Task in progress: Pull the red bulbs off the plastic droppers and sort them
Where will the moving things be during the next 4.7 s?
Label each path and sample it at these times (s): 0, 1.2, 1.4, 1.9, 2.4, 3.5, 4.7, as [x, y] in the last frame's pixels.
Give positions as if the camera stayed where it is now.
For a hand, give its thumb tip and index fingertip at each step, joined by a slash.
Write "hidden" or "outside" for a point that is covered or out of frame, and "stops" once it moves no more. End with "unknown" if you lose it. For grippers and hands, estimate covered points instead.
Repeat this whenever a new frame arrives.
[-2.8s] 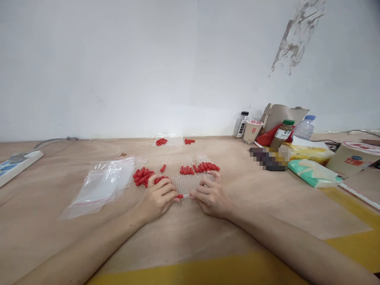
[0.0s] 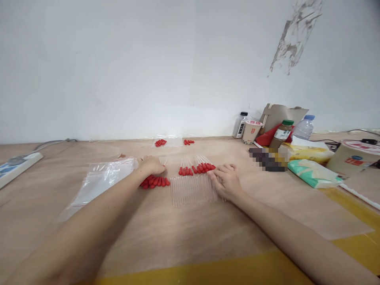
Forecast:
red dropper bulb: hidden [165, 188] [168, 189] [176, 193] [177, 199] [124, 172] hidden
clear dropper tube: hidden [175, 175] [183, 182] [188, 192] [188, 198] [203, 186] hidden
left hand: [166, 169]/[159, 171] [166, 187]/[163, 190] [168, 188]/[166, 191] [178, 195]/[179, 189] [175, 197]/[177, 201] [134, 171]/[130, 172] unknown
right hand: [210, 173]/[209, 177] [226, 162]/[222, 166] [218, 169]/[215, 165] [193, 191]/[190, 190] [194, 196]/[193, 197] [201, 186]/[203, 187] [200, 191]/[201, 183]

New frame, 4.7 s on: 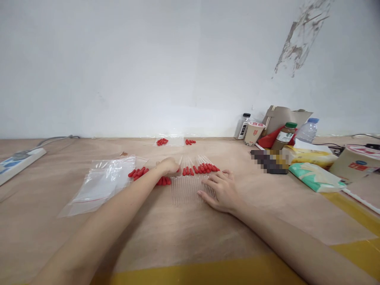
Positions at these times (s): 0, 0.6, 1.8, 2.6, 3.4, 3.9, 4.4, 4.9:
red dropper bulb: hidden [176, 190] [131, 160] [125, 172] hidden hidden hidden hidden
clear dropper tube: hidden [188, 191] [207, 178] hidden hidden hidden hidden hidden
red dropper bulb: [185, 172] [185, 172] [185, 172] [185, 172] [177, 176] [172, 178] [176, 192] [177, 199]
clear dropper tube: hidden hidden hidden hidden hidden [187, 176] [188, 192] [187, 199]
right hand: [200, 191]/[202, 183] [191, 194]/[188, 184] [208, 179]/[202, 177] [194, 200]/[197, 189] [201, 185]/[203, 184] [200, 186]/[198, 171] [191, 194]/[189, 192] [193, 197]/[194, 200]

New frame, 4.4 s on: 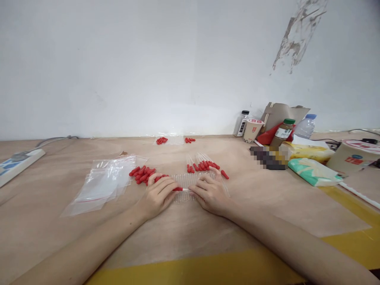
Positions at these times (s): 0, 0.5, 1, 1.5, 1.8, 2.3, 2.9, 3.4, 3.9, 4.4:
red dropper bulb: [178, 189] [178, 197] [142, 162] [129, 170] hidden hidden hidden hidden hidden hidden
clear dropper tube: [189, 189] [188, 196] [204, 179] hidden hidden hidden hidden hidden hidden hidden
red dropper bulb: [189, 169] [189, 169] [189, 169] [189, 169] [189, 169] [189, 169] [184, 161] [178, 189] [178, 195] [179, 198]
clear dropper tube: hidden hidden hidden hidden hidden hidden [188, 151] [190, 190] [189, 195] [188, 198]
left hand: [176, 191]/[180, 187] [176, 195]/[178, 197] [141, 166]/[145, 159] [138, 167]/[136, 169] [150, 164]/[148, 165] [191, 162]/[182, 170] [184, 159]/[181, 165] [169, 190]/[173, 194] [178, 198]/[182, 193] [176, 197]/[177, 202]
right hand: [192, 191]/[190, 190] [194, 194]/[195, 197] [203, 179]/[200, 178] [195, 191]/[196, 187] [193, 200]/[195, 188] [200, 215]/[194, 189] [200, 201]/[196, 185] [195, 191]/[190, 182] [192, 194]/[192, 195] [192, 196]/[193, 198]

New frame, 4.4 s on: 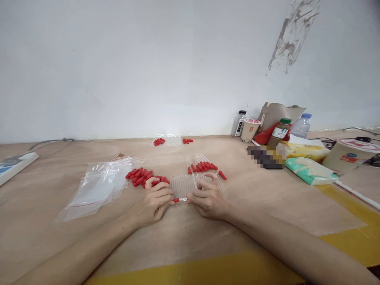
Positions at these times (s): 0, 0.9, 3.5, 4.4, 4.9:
red dropper bulb: [176, 200] [145, 165] hidden hidden hidden
clear dropper tube: [185, 199] [196, 183] hidden hidden hidden
red dropper bulb: [189, 171] [189, 171] [182, 158] [179, 195] [175, 195]
clear dropper tube: hidden hidden [188, 150] [189, 195] [188, 195]
left hand: [173, 199]/[174, 204] [143, 171]/[148, 165] [186, 160]/[182, 158] [179, 195]/[178, 194] [172, 193]/[174, 196]
right hand: [189, 197]/[191, 199] [197, 183]/[193, 181] [215, 167]/[214, 168] [191, 194]/[195, 198] [197, 193]/[201, 198]

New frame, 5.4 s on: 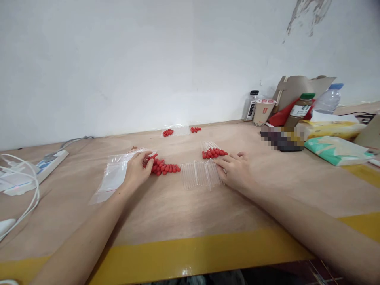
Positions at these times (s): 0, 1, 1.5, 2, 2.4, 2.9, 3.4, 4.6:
red dropper bulb: [204, 155] [204, 155] [198, 163] [190, 174] [188, 178] [190, 182] [159, 150] hidden
clear dropper tube: hidden hidden [201, 147] [206, 172] [200, 176] [200, 182] [219, 161] hidden
left hand: [151, 159]/[153, 153] [201, 157]/[197, 159] [202, 152]/[197, 158] [183, 175]/[185, 173] [191, 184]/[191, 176] [189, 181]/[189, 184] [155, 153]/[159, 148] [182, 171]/[179, 161]
right hand: [219, 165]/[214, 163] [216, 168]/[213, 166] [227, 157]/[224, 157] [208, 172]/[203, 161] [203, 177]/[202, 177] [203, 180]/[205, 183] [220, 162]/[215, 163] [208, 180]/[210, 172]

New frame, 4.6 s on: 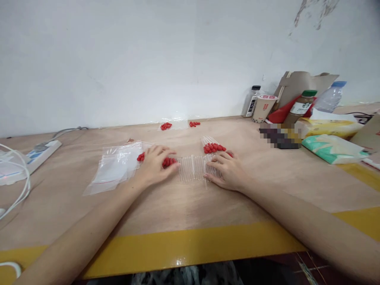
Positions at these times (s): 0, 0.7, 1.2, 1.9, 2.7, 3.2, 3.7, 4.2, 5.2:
red dropper bulb: hidden [215, 147] [214, 148] [199, 164] [197, 170] [224, 142] [229, 148] [236, 149] [240, 153]
clear dropper tube: hidden hidden hidden [189, 164] [189, 171] [177, 155] [179, 167] hidden hidden
left hand: [179, 165]/[176, 155] [209, 184]/[209, 160] [200, 171]/[202, 159] [187, 167]/[189, 164] [181, 170]/[187, 172] [170, 162]/[177, 156] [178, 168]/[182, 169] [183, 179]/[186, 171] [175, 165]/[178, 162]
right hand: [205, 175]/[207, 167] [212, 147]/[211, 147] [213, 148]/[210, 148] [206, 165]/[200, 161] [197, 173]/[198, 173] [225, 145]/[221, 144] [230, 151]/[232, 151] [238, 151]/[239, 149] [213, 146]/[215, 147]

